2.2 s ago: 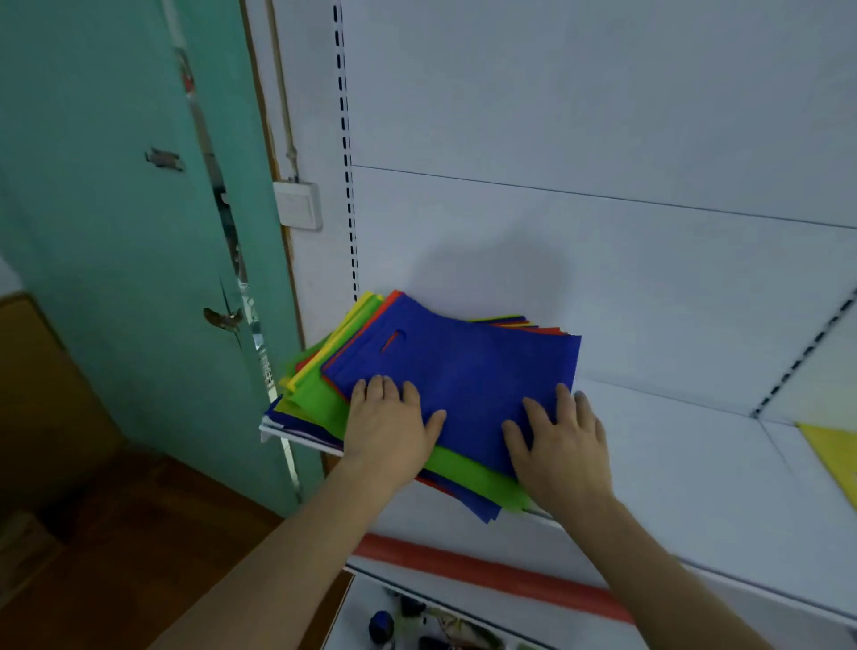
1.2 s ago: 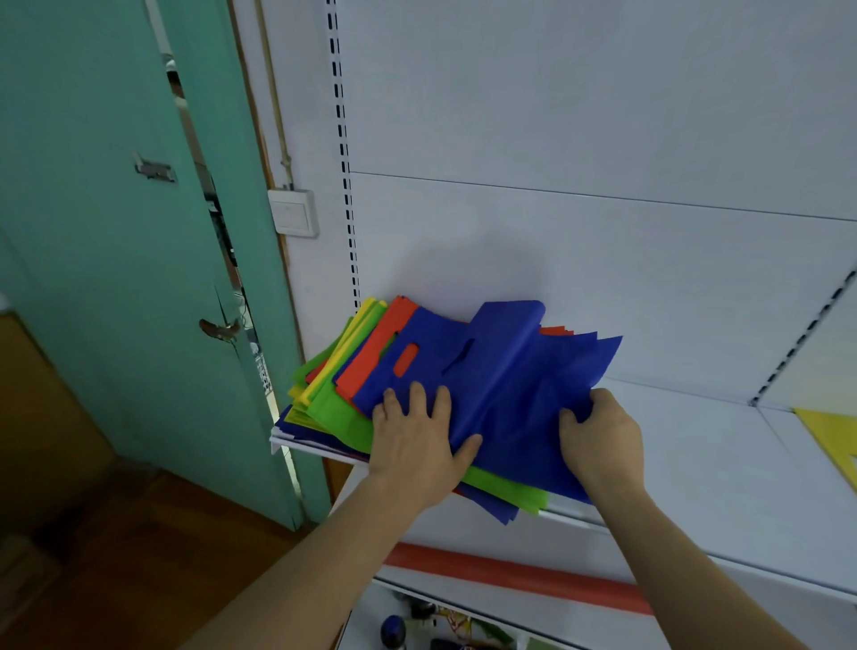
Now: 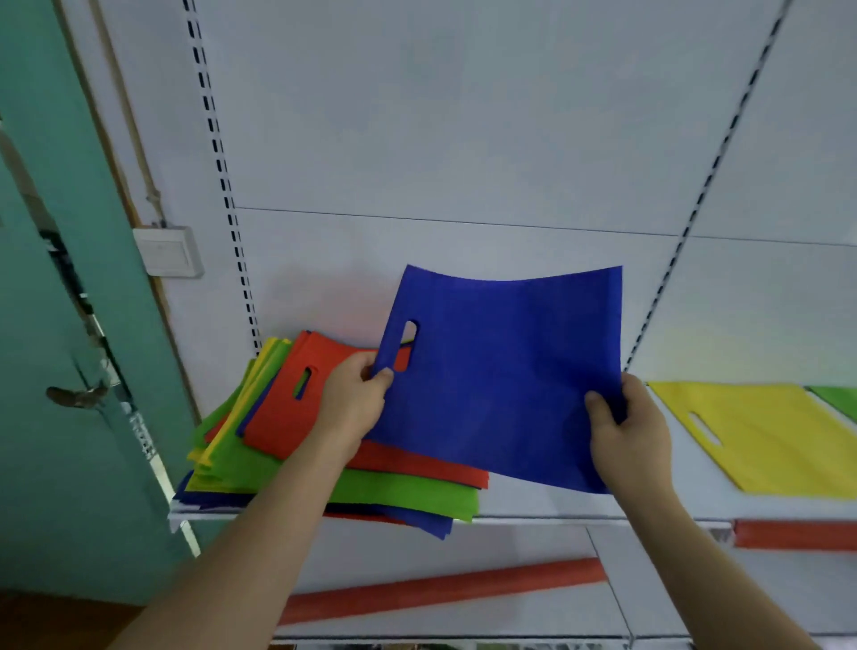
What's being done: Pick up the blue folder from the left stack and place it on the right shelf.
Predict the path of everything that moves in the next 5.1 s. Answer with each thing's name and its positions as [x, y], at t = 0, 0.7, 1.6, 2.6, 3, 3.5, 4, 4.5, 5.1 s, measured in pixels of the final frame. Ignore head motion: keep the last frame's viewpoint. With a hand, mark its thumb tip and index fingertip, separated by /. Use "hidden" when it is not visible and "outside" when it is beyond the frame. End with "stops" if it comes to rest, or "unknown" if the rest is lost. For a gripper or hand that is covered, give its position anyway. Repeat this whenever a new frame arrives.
blue folder with cut-out handle: [502, 375] outside outside outside outside outside outside outside hidden
left hand: [385, 377]/[393, 372] [730, 445]/[767, 410] outside outside outside outside outside outside outside/[833, 559]
right hand: [598, 399]/[596, 393] outside outside outside outside outside outside outside outside/[806, 471]

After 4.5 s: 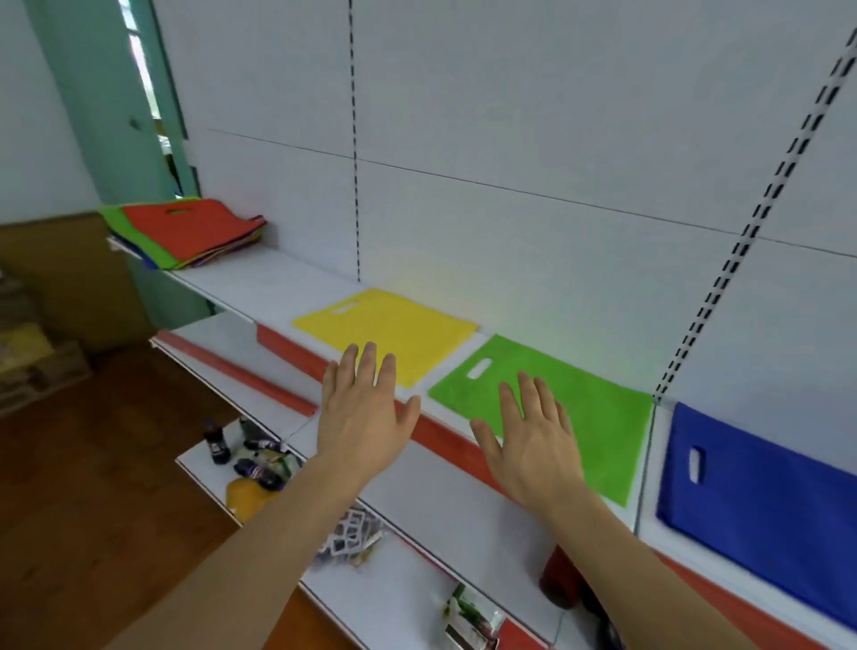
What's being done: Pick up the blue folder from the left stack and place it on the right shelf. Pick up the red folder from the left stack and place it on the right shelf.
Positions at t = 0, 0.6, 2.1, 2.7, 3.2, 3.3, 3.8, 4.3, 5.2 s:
red folder with cut-out handle: [190, 225] [190, 225] [190, 225] [182, 221] [195, 227] [193, 226] [203, 228] [200, 216] [177, 180]
left hand: [415, 396]/[387, 356] [218, 324]/[198, 300] [166, 228]/[159, 217] [176, 241]/[183, 243] [172, 242]/[192, 230] [171, 226]/[188, 219] [184, 240]/[191, 226] [191, 230]/[192, 230] [175, 195]/[177, 204]
right hand: [477, 420]/[506, 388] [273, 332]/[303, 311] [182, 248]/[204, 242] [213, 253]/[238, 260] [246, 256]/[276, 266] [245, 257]/[274, 262] [259, 245]/[271, 257] [250, 242]/[253, 236] [216, 229]/[215, 227]

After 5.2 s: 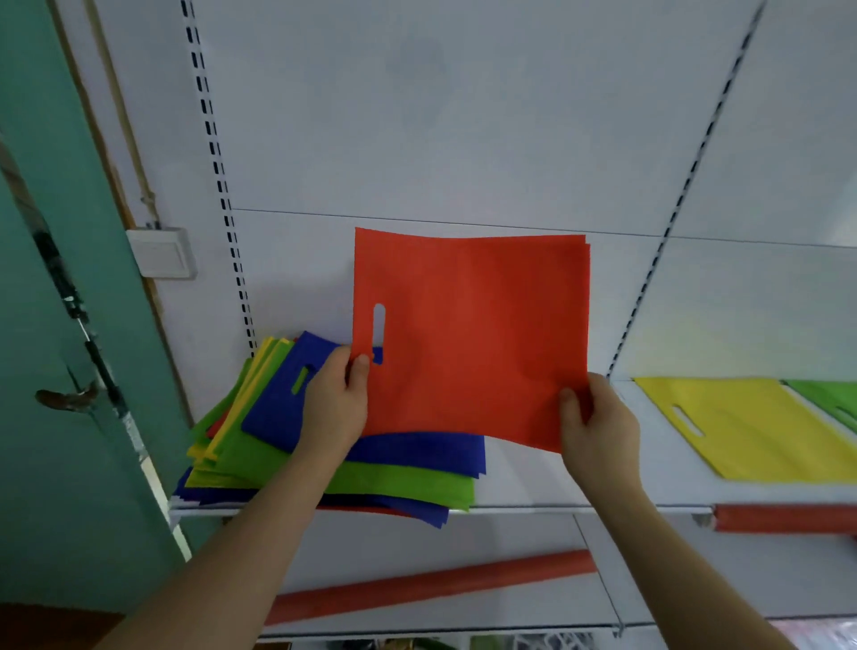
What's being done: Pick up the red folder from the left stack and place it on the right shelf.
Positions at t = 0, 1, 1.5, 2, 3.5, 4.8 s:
red folder with cut-out handle: [473, 336] outside outside outside outside outside
left hand: [362, 356]/[370, 370] outside outside outside outside outside
right hand: [572, 395]/[566, 391] outside outside outside outside outside

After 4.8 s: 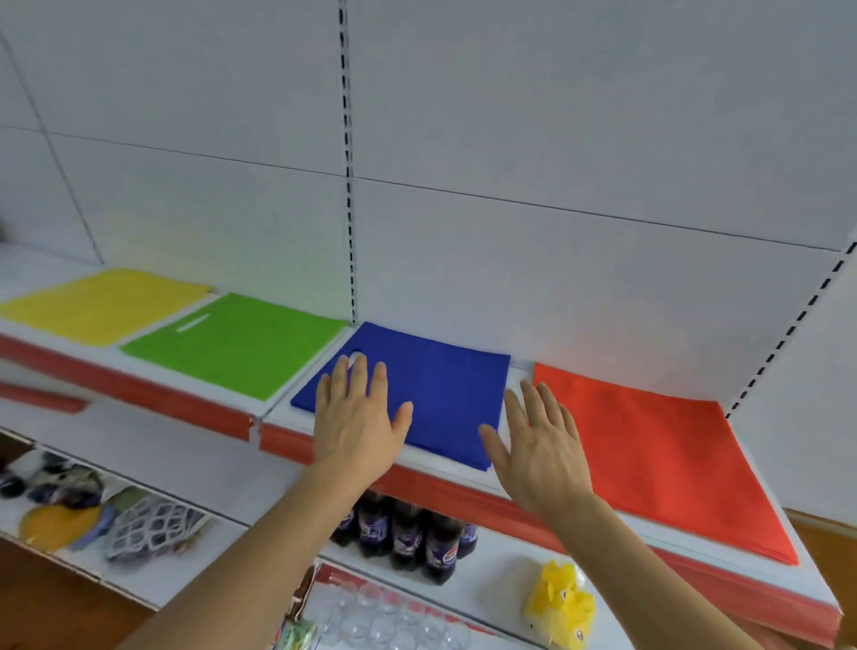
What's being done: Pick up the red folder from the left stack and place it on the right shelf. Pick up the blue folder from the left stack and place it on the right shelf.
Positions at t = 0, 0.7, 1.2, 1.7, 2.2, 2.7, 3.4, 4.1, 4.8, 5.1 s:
left hand: [407, 402]/[376, 362] [57, 382]/[17, 351] outside outside outside outside outside outside outside outside
right hand: [487, 426]/[511, 391] [127, 388]/[174, 355] outside/[14, 322] outside outside outside outside outside outside outside

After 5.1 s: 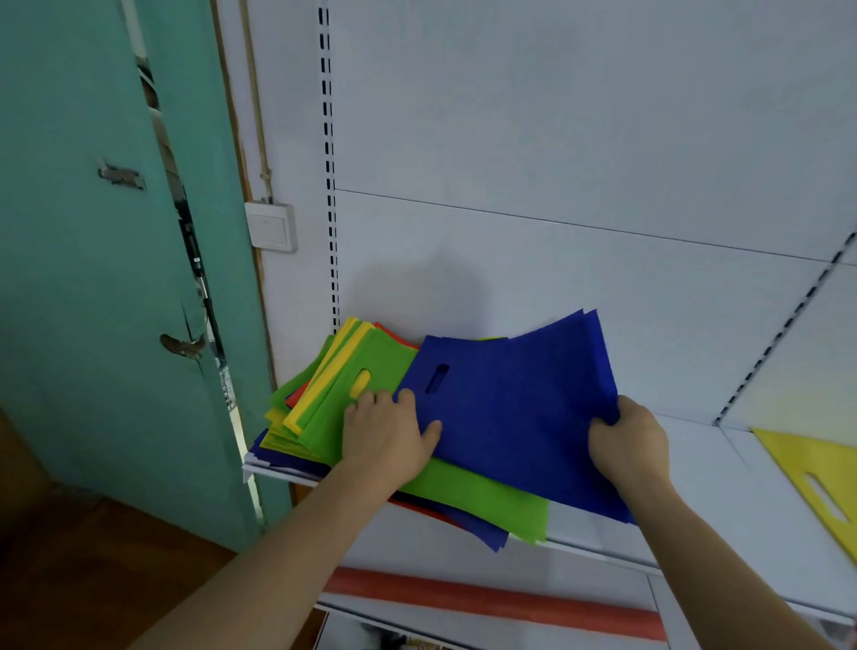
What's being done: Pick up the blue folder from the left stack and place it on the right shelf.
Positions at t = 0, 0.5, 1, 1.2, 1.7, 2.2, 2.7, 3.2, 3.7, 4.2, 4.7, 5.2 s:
blue folder with cut-out handle: [520, 413] [535, 373] [525, 333] [542, 342] [794, 444] outside outside outside outside outside outside outside
left hand: [439, 422]/[405, 405] [418, 363]/[422, 352] [419, 338]/[428, 345] [430, 331]/[431, 348] [635, 384]/[630, 354] outside outside outside outside outside outside outside
right hand: [609, 434]/[601, 433] [630, 397]/[639, 395] [601, 421]/[597, 410] [634, 429]/[631, 421] outside outside unknown

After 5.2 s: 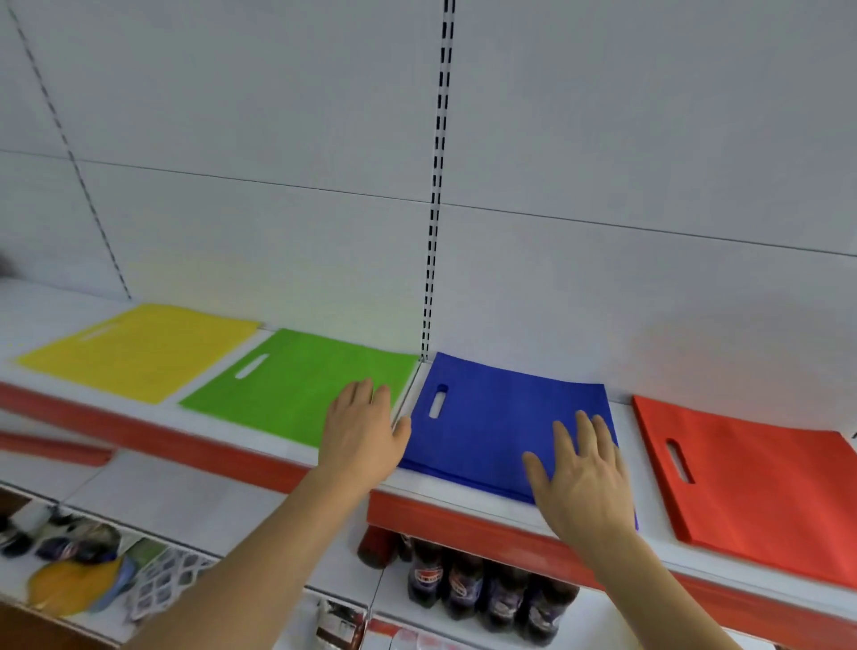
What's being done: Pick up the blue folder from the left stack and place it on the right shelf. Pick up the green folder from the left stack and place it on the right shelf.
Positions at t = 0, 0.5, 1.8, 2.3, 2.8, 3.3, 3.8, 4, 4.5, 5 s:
left hand: [407, 415]/[383, 386] [181, 447]/[149, 405] outside outside outside outside outside outside outside outside
right hand: [529, 454]/[561, 422] [267, 460]/[320, 422] outside outside outside outside outside outside outside outside

